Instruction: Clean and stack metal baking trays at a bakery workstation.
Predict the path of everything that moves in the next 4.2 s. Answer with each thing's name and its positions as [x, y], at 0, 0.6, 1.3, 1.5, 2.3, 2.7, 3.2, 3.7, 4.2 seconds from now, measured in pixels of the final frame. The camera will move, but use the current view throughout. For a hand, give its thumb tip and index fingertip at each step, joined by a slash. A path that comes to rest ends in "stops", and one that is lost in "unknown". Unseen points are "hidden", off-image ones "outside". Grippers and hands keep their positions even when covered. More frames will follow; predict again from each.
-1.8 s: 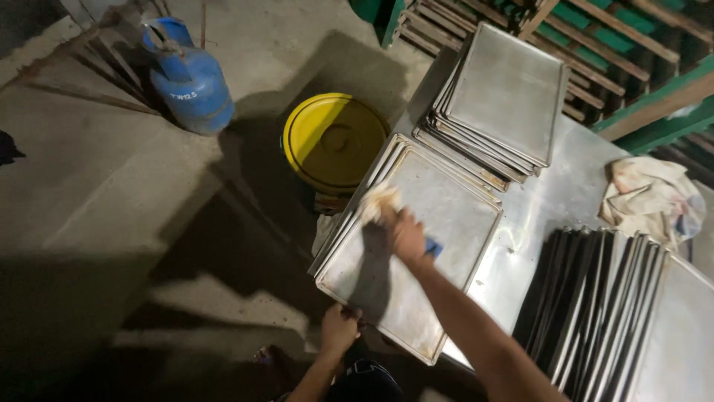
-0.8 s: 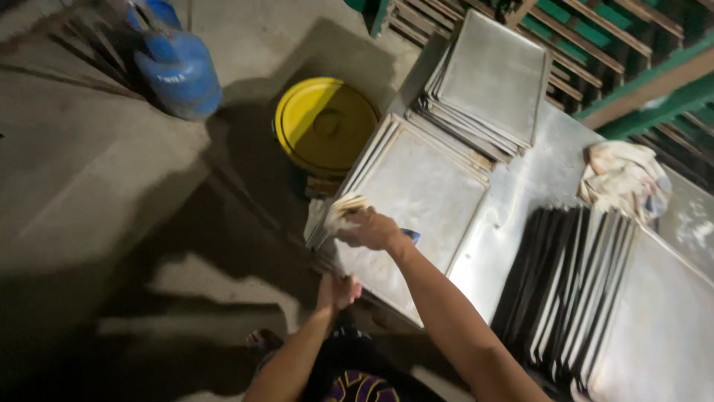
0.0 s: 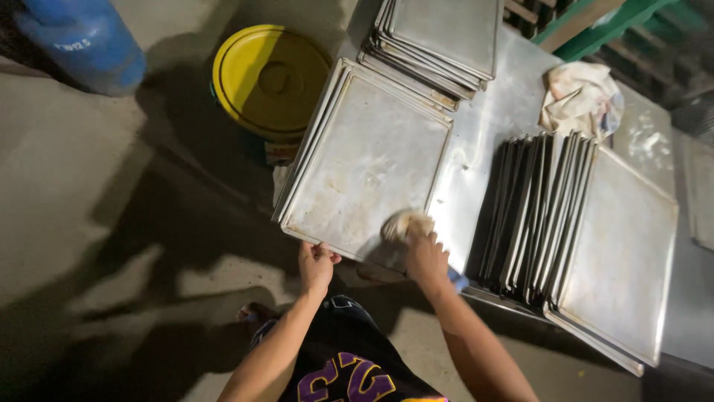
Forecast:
stained cream cloth with blue end: [413, 232] [441, 126] [318, 82] [338, 121] [519, 248] [301, 202] [354, 160] [380, 138] [265, 220]
metal baking tray: [368, 170] [364, 176] [359, 178] [360, 180] [389, 177] [319, 171] [323, 205] [319, 210] [339, 207]
left hand: [325, 243]/[325, 240] [323, 245]/[323, 242] [314, 246]/[312, 244] [316, 254]/[313, 251] [355, 255]/[383, 226] [278, 224]/[310, 204] [297, 266]/[302, 267] [308, 266]/[305, 255] [320, 280]/[323, 269]
right hand: [412, 246]/[411, 225] [429, 129]/[440, 126] [324, 97]/[315, 82] [347, 137]/[345, 120] [512, 250]/[520, 240] [315, 236]/[322, 201] [365, 184]/[363, 159] [378, 159]/[379, 139] [289, 238]/[266, 217]

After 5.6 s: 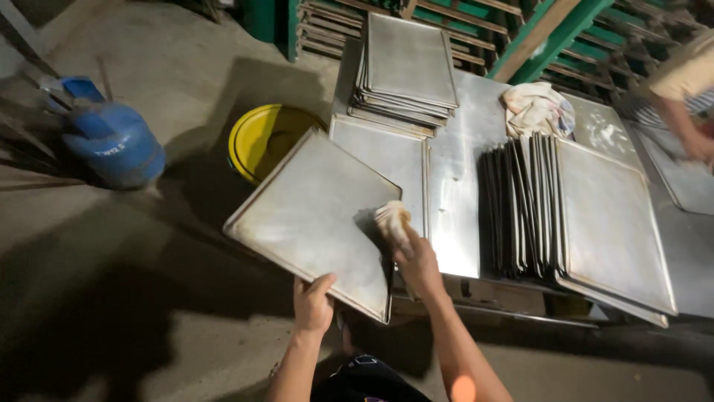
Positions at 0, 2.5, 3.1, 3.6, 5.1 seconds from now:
stained cream cloth with blue end: [394, 226] [664, 354] [650, 337] [580, 201] [400, 211]
metal baking tray: [321, 221] [598, 235] [602, 228] [615, 219] [601, 225]
left hand: [330, 278]/[325, 262] [290, 367]/[286, 370] [284, 388]/[280, 384] [281, 391]/[278, 384] [576, 232]/[524, 202]
right hand: [398, 251]/[406, 227] [612, 366]/[647, 358] [623, 314]/[658, 348] [555, 232]/[581, 214] [667, 240]/[650, 266]

